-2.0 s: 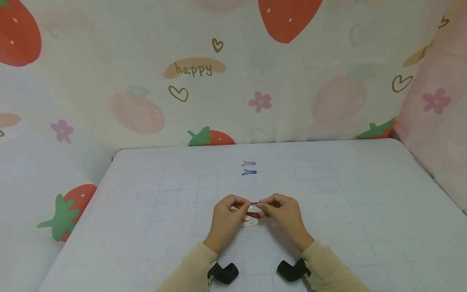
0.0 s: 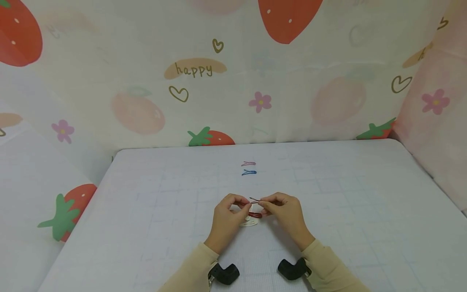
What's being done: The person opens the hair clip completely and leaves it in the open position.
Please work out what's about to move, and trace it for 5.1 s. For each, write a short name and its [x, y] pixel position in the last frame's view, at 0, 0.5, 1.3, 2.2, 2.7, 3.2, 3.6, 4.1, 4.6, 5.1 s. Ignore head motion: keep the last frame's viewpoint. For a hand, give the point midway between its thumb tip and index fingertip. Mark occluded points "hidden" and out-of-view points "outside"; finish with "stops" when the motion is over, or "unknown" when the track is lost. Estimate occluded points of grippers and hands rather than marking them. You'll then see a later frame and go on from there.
dark red snap hair clip: [256, 201] [254, 198] [250, 181] stops
left hand: [246, 200] [243, 195] [241, 179] [240, 180] [240, 179] [238, 183] [239, 194] [241, 202] [244, 207] [245, 210]
right hand: [256, 198] [254, 196] [252, 177] [252, 178] [253, 177] [258, 184] [259, 195] [256, 204] [255, 207] [254, 209]

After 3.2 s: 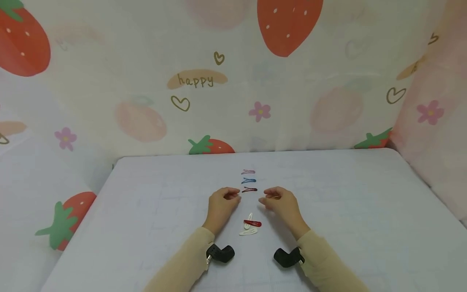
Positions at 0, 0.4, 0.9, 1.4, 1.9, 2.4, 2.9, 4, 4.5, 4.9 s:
red snap hair clip: [252, 223] [252, 223] [252, 223] [253, 223] [253, 223] [253, 220] [253, 217] [253, 211] stops
left hand: [238, 191] [238, 202] [240, 210] [244, 216] [244, 218] [244, 215] [246, 214] [245, 208] stops
right hand: [257, 193] [258, 203] [255, 213] [255, 216] [254, 217] [254, 215] [255, 212] [253, 206] stops

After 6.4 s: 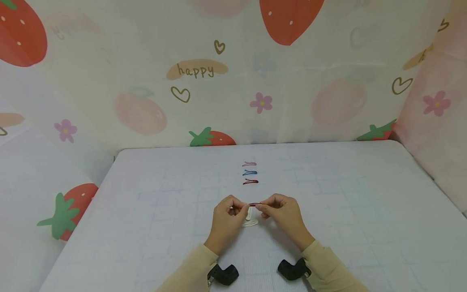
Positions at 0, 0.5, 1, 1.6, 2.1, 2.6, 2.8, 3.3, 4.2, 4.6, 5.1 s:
red snap hair clip: [254, 204] [254, 204] [255, 203] [255, 202] [256, 201] [255, 201] [254, 199] [252, 191] stops
left hand: [244, 203] [245, 203] [246, 202] [248, 199] [247, 200] [245, 201] [243, 200] [242, 194] stops
right hand: [254, 202] [254, 201] [255, 200] [255, 199] [257, 198] [255, 198] [255, 198] [255, 188] stops

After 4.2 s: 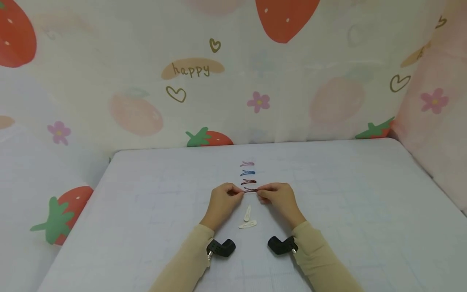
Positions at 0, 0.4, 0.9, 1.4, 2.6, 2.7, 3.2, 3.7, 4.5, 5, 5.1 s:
white snap hair clip: [247, 214] [247, 214] [247, 214] [247, 214] [247, 214] [247, 214] [248, 214] [250, 214] [251, 214] [252, 210] [251, 204]
left hand: [240, 190] [240, 191] [240, 191] [240, 190] [242, 206] [243, 207] [244, 212] [243, 213] [245, 212] [243, 207] [243, 203]
right hand: [254, 187] [254, 188] [254, 188] [254, 188] [254, 206] stops

